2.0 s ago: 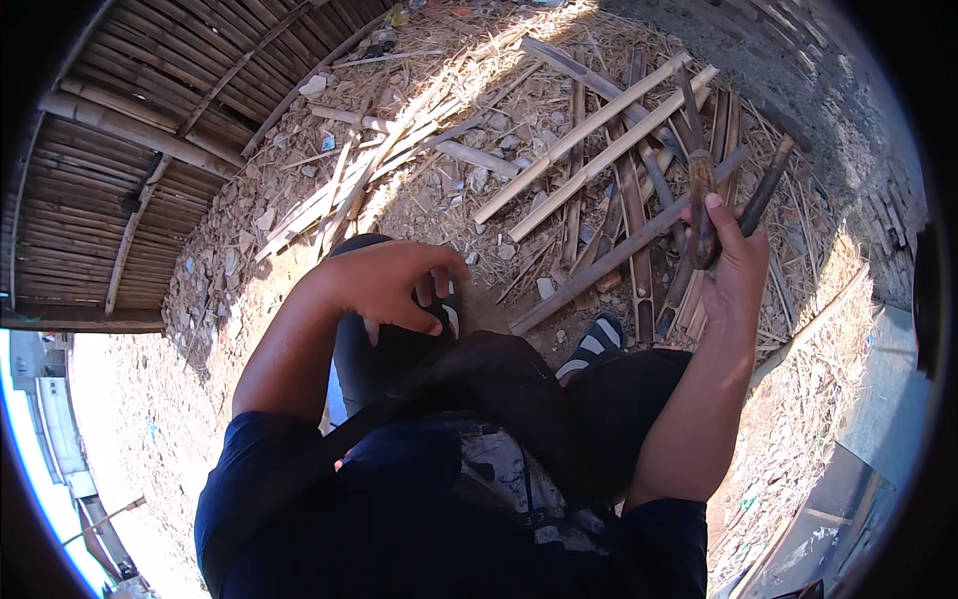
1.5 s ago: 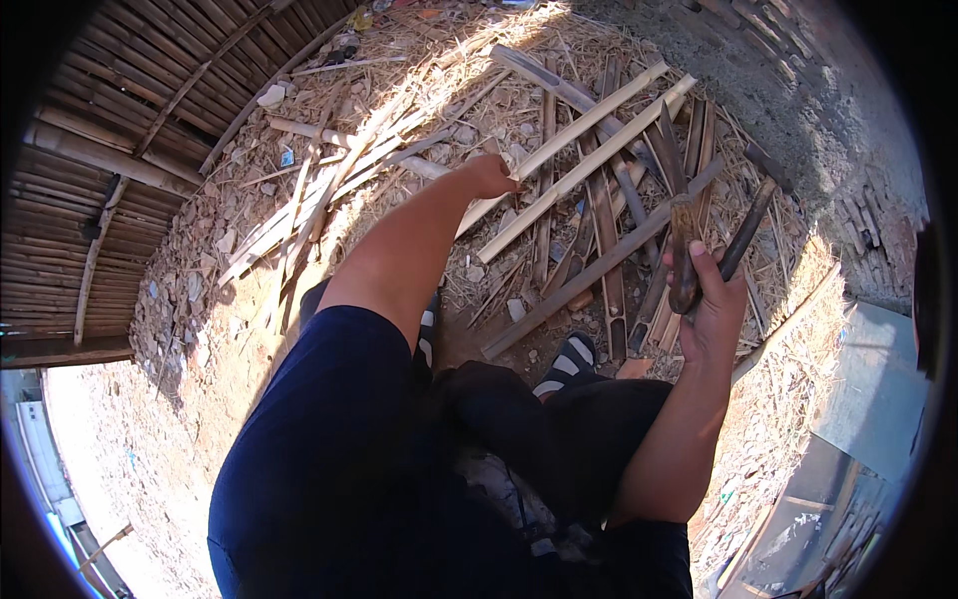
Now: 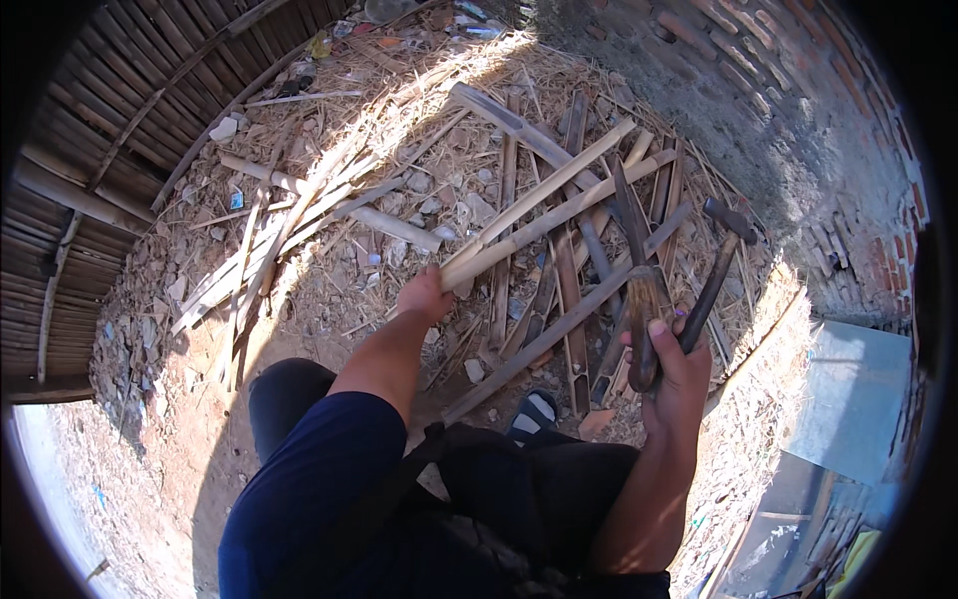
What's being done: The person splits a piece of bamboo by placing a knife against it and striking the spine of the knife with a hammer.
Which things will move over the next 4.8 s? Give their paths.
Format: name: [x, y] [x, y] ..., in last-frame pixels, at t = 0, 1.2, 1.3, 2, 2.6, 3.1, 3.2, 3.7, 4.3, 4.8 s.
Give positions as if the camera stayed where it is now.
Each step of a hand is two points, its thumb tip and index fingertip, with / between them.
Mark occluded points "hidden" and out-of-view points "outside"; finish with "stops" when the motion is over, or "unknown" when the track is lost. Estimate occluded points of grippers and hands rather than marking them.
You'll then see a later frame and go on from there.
ball-peen hammer: [716, 279] [739, 333] [740, 337] [794, 372] [804, 381] [800, 366] [801, 367] [808, 378] [814, 369] [818, 375]
long knife with wooden handle: [639, 267] [670, 303] [672, 305] [744, 338] [760, 338] [745, 336] [747, 336] [759, 337] stops
pair of pale bamboo strips: [542, 210] [244, 265] stops
brown half-round bamboo piece: [576, 314] [576, 314] [576, 314] [576, 314] [578, 295] [572, 300] [567, 302] [540, 277] [447, 156] [253, 206]
left hand: [451, 293]/[434, 273] [193, 357]/[163, 324] [196, 353]/[169, 320] [490, 358]/[485, 327] [476, 399]/[479, 389] [471, 349]/[485, 356] [474, 344]/[497, 350] [487, 428]/[568, 340] [158, 52]/outside [42, 321]/[61, 165]
right hand: [657, 318]/[672, 329] [681, 341]/[673, 336] [683, 342]/[674, 336] [739, 379]/[742, 390] [755, 387]/[755, 407] [748, 372]/[745, 387] [747, 373]/[744, 387] [754, 372]/[746, 384] [754, 367]/[749, 382] [751, 375]/[742, 386]

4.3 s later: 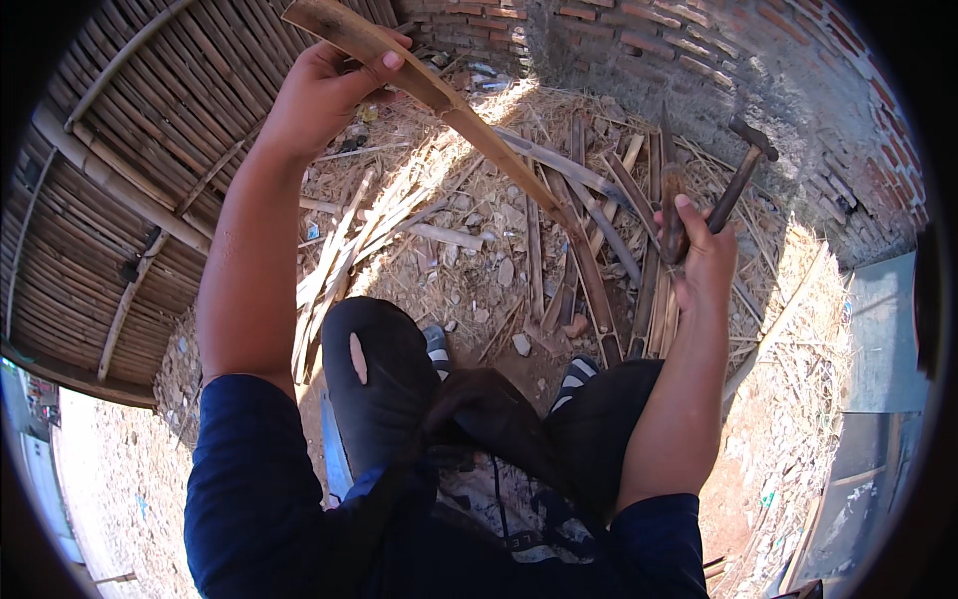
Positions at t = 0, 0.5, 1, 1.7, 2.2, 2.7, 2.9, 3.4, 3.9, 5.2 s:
ball-peen hammer: [738, 183] [727, 172] [631, 117] [599, 112] [557, 106] [522, 101] [533, 98] [596, 113] [621, 152] [562, 101]
long knife with wooden handle: [671, 177] [658, 168] [540, 126] [502, 111] [452, 81] [412, 74] [424, 60] [435, 61] [450, 59] [338, 107]
brown half-round bamboo piece: [457, 114] [380, 126] [441, 134] [453, 155] [475, 170] [467, 163] [471, 154] [497, 140] [506, 140] [482, 116]
left hand: [394, 56]/[405, 44] [342, 91]/[348, 72] [439, 124]/[435, 104] [449, 150]/[448, 131] [478, 175]/[479, 160] [474, 166]/[502, 149] [474, 158]/[497, 137] [500, 147]/[521, 127] [512, 146]/[531, 128] [290, 255]/[296, 204]
right hand: [682, 195]/[696, 218] [670, 189]/[678, 209] [558, 182]/[594, 181] [526, 188]/[560, 180] [498, 183]/[525, 164] [491, 178]/[506, 146] [489, 170]/[508, 140] [500, 161]/[519, 126] [506, 160]/[527, 173] [482, 119]/[499, 116]

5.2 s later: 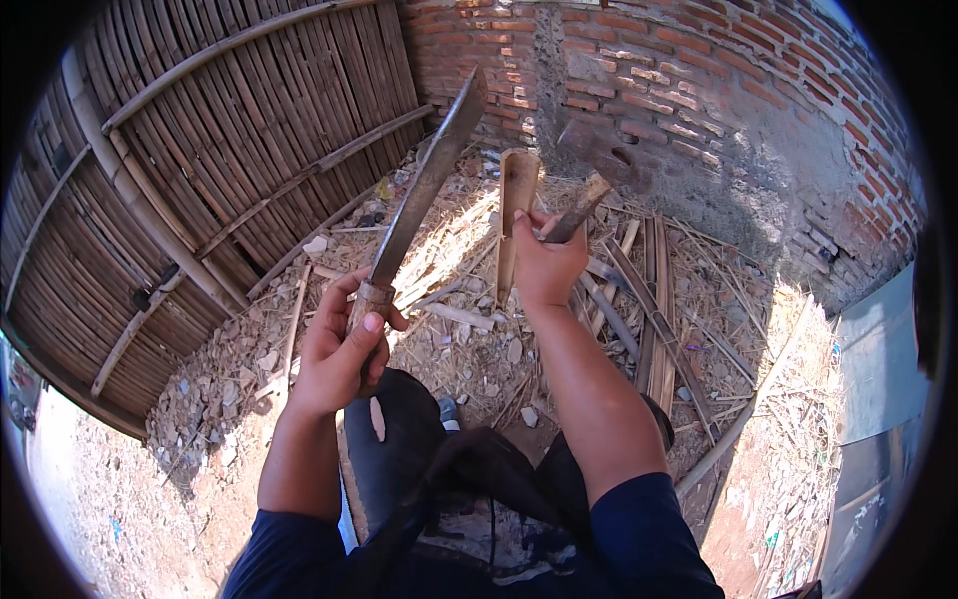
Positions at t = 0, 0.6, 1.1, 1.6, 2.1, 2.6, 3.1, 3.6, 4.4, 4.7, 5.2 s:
ball-peen hammer: [584, 202] [571, 212] [562, 214] [622, 171] [604, 163] [538, 136] [596, 20] [526, 150] [539, 49] [498, 105] [526, 58]
long knife with wooden handle: [422, 195] [481, 177] [482, 178] [453, 176] [396, 175] [409, 191] [407, 205] [401, 211] [392, 210] [395, 211] [398, 215]
brown half-round bamboo piece: [515, 210] [506, 215] [504, 218] [483, 231] [426, 234] [432, 240] [429, 248] [427, 254] [419, 259] stops
left hand: [374, 312]/[372, 270] [444, 279]/[436, 248] [445, 281]/[434, 251] [408, 271]/[387, 239] [368, 285]/[340, 257] [372, 310]/[348, 273] [368, 323]/[345, 284] [368, 316]/[343, 280] [364, 321]/[338, 288] [368, 322]/[342, 290] [372, 327]/[345, 297]
right hand: [522, 215]/[534, 213] [513, 219]/[524, 216] [509, 225]/[523, 220] [583, 233]/[604, 241] [611, 237]/[603, 243] [549, 213]/[550, 216] [650, 135]/[660, 128] [578, 205]/[603, 201] [565, 150]/[597, 162] [546, 170]/[580, 162] [570, 155]/[600, 155]

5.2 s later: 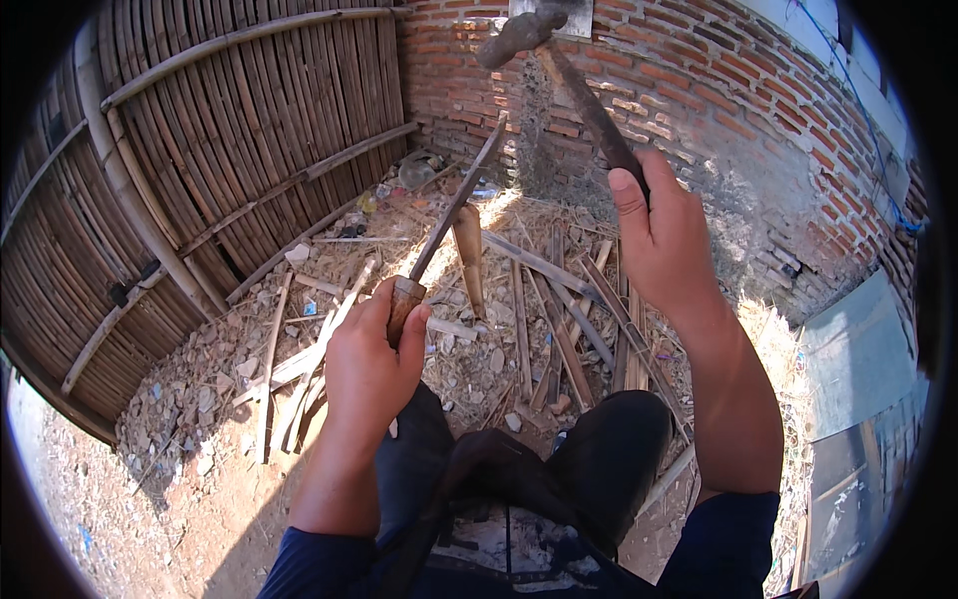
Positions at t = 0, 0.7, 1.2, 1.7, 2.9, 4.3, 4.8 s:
ball-peen hammer: [585, 102] [545, 197] [548, 196] [517, 208] [567, 134] [566, 109] [584, 106]
long knife with wooden handle: [452, 213] [452, 224] [445, 213] [449, 225] [444, 212] [433, 219] [438, 224]
right hand: [613, 177]/[627, 179] [580, 239]/[602, 240] [576, 241]/[599, 246] [555, 243]/[579, 242] [601, 197]/[623, 203] [584, 190]/[602, 194] [587, 184]/[607, 194]

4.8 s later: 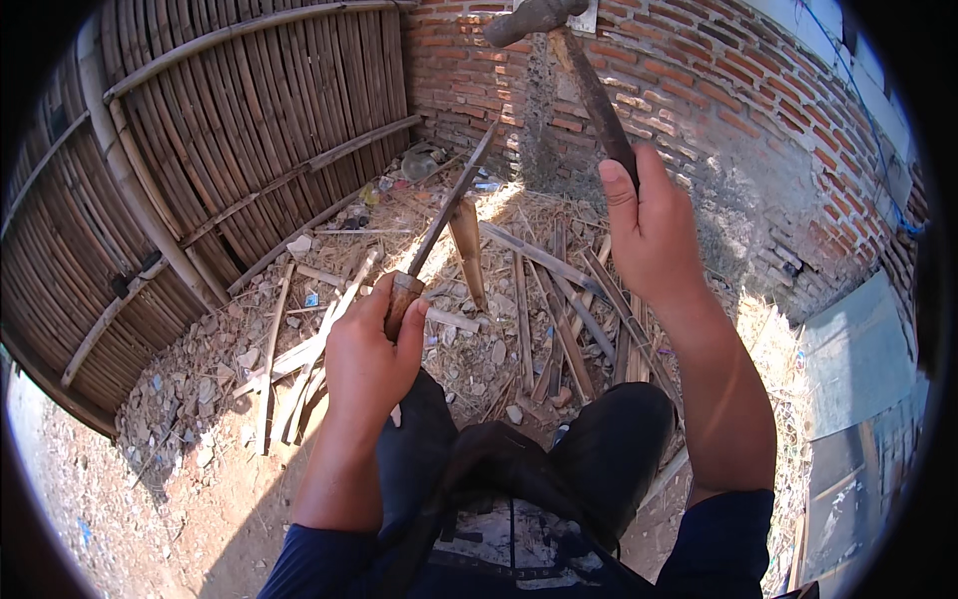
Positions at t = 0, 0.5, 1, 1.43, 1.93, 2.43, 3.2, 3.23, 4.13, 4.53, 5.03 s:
ball-peen hammer: [593, 96] [631, 93] [642, 99] [633, 117] [615, 127] [644, 128] [540, 222] [548, 208] [623, 260] [662, 262] [759, 233]
long knife with wooden handle: [446, 210] [455, 214] [455, 218] [456, 224] [460, 233] [456, 235] [465, 252] [463, 249] [456, 157] [490, 189] [531, 222]
brown half-round bamboo piece: [467, 250] [475, 253] [474, 253] [476, 253] [479, 256] [475, 257] [484, 258] [481, 257] [480, 206] [508, 223] [544, 238]
left hand: [421, 302]/[392, 278] [429, 307]/[402, 280] [428, 308]/[400, 282] [431, 312]/[402, 285] [430, 317]/[401, 292] [432, 319]/[405, 296] [437, 321]/[412, 298] [435, 319]/[410, 297] [430, 210]/[401, 196] [435, 221]/[412, 202] [468, 247]/[451, 237]
right hand: [596, 171]/[615, 182] [608, 169]/[625, 185] [629, 171]/[639, 187] [623, 188]/[636, 192] [601, 212]/[620, 230] [620, 206]/[627, 209] [569, 253]/[586, 259] [575, 243]/[591, 250] [614, 294]/[610, 304] [646, 295]/[636, 302] [730, 296]/[712, 289]

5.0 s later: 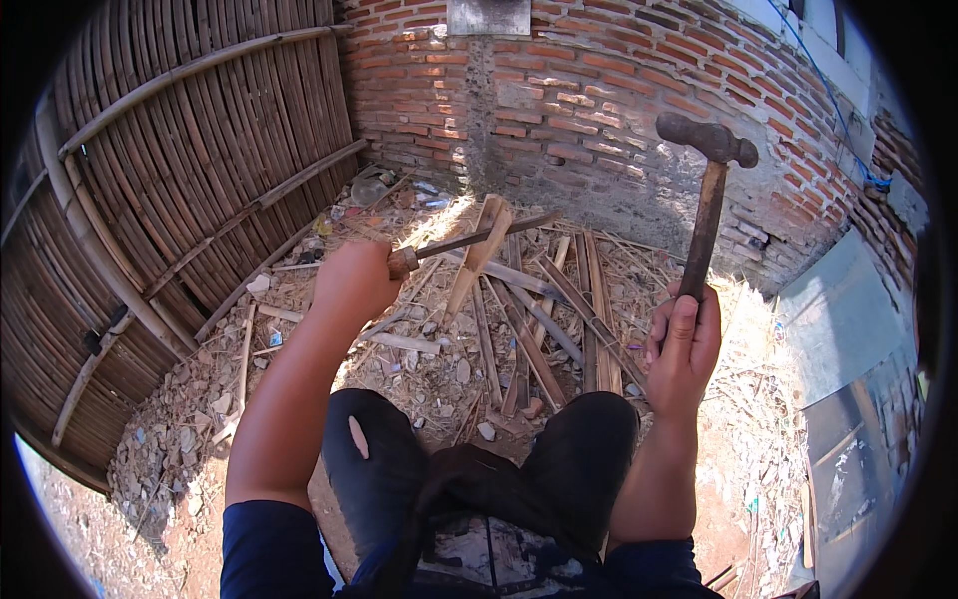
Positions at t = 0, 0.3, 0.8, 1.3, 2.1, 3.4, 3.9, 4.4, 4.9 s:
ball-peen hammer: [705, 222] [590, 271] [561, 279] [584, 260] [564, 268] [629, 228] [613, 215] [554, 229] [513, 263]
long knife with wooden handle: [461, 243] [461, 258] [465, 267] [447, 259] [441, 254] [422, 259] [415, 250] [427, 254] [427, 261]
brown half-round bamboo piece: [476, 258] [475, 270] [480, 274] [463, 265] [459, 259] [442, 259] [434, 251] [447, 255] [450, 256]
left hand: [399, 278]/[382, 270] [388, 292]/[381, 284] [393, 296]/[383, 291] [370, 295]/[367, 285] [370, 293]/[362, 286] [359, 297]/[351, 295] [353, 293]/[346, 285] [365, 287]/[353, 278] [383, 295]/[362, 289]
right hand: [677, 297]/[659, 290] [599, 315]/[604, 317] [571, 321]/[578, 320] [589, 314]/[591, 316] [561, 315]/[569, 310] [589, 296]/[577, 295] [572, 285]/[574, 285] [549, 283]/[548, 283] [528, 288]/[541, 299]

